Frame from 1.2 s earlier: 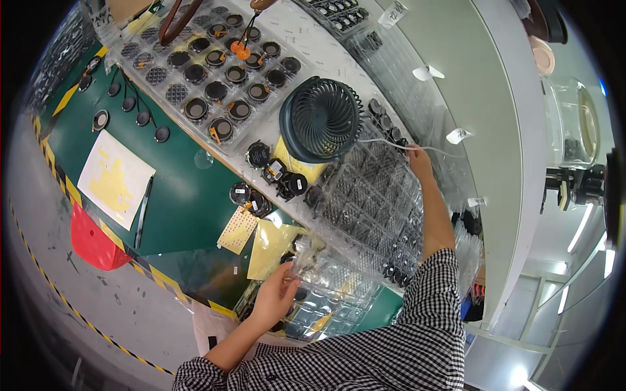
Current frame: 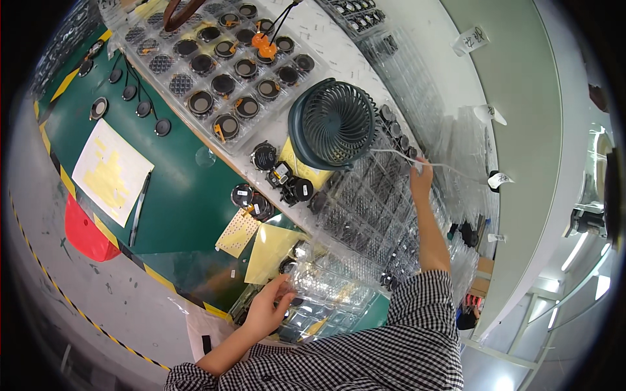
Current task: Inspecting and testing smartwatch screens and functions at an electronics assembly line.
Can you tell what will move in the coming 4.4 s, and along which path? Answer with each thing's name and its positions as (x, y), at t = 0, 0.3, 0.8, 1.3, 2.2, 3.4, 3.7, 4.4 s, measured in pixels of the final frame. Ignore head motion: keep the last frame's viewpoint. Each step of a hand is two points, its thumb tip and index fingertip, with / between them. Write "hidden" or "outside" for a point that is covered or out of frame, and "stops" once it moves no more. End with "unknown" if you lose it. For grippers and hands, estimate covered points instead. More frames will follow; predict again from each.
clear plastic compartment tray: (360, 221) (370, 204) (371, 197) (367, 192) (375, 213) stops
left hand: (290, 297)/(284, 277) (303, 288)/(298, 266) (324, 245)/(307, 219) (316, 233)/(303, 214) unknown
right hand: (408, 168)/(412, 159) (370, 250)/(386, 230) (345, 261)/(354, 242) (340, 254)/(350, 235) outside (209, 323)/(207, 304) (170, 259)/(184, 235) (188, 257)/(201, 240)

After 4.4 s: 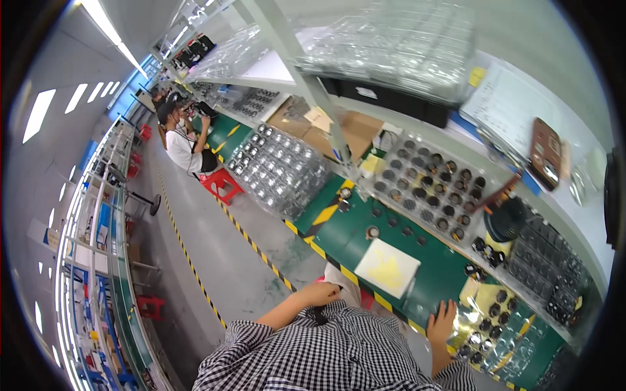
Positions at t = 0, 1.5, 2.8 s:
left hand: (339, 297)/(337, 295) (199, 287)/(204, 293) (189, 306)/(179, 301)
right hand: (434, 317)/(444, 305) (209, 348)/(204, 339) outside

